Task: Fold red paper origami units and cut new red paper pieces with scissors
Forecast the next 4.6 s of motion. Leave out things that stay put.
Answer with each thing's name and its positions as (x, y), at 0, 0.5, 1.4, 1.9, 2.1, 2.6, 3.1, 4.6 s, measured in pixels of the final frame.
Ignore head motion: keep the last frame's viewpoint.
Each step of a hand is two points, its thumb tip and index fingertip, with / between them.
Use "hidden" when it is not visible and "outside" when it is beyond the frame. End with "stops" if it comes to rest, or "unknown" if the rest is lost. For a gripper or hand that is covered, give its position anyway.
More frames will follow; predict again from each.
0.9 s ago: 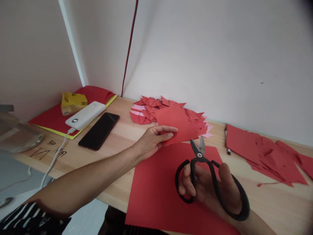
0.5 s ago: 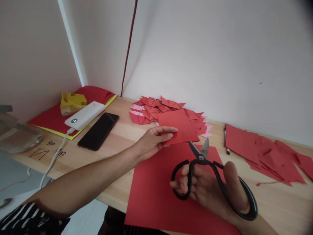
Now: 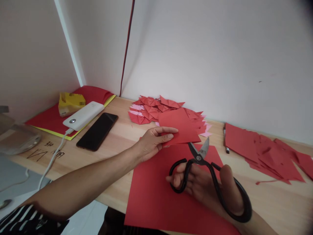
black-handled scissors: (206, 176) (213, 172) (214, 171) (213, 173) (214, 173) (215, 171) stops
small red paper square: (178, 127) (178, 125) (177, 123) (179, 122) (182, 126) (182, 126) (181, 126) (185, 131)
left hand: (176, 137)/(176, 131) (176, 137)/(176, 131) (175, 135)/(175, 127) (174, 135)/(175, 121) (177, 139)/(178, 125) (178, 140)/(180, 127) (177, 141)/(178, 122) (179, 145)/(181, 126)
right hand: (228, 162)/(181, 172) (226, 155)/(190, 170) (219, 157)/(198, 178) (223, 158)/(196, 177) (225, 158)/(195, 174) (223, 158)/(197, 176) (222, 157)/(200, 177) (229, 154)/(198, 170)

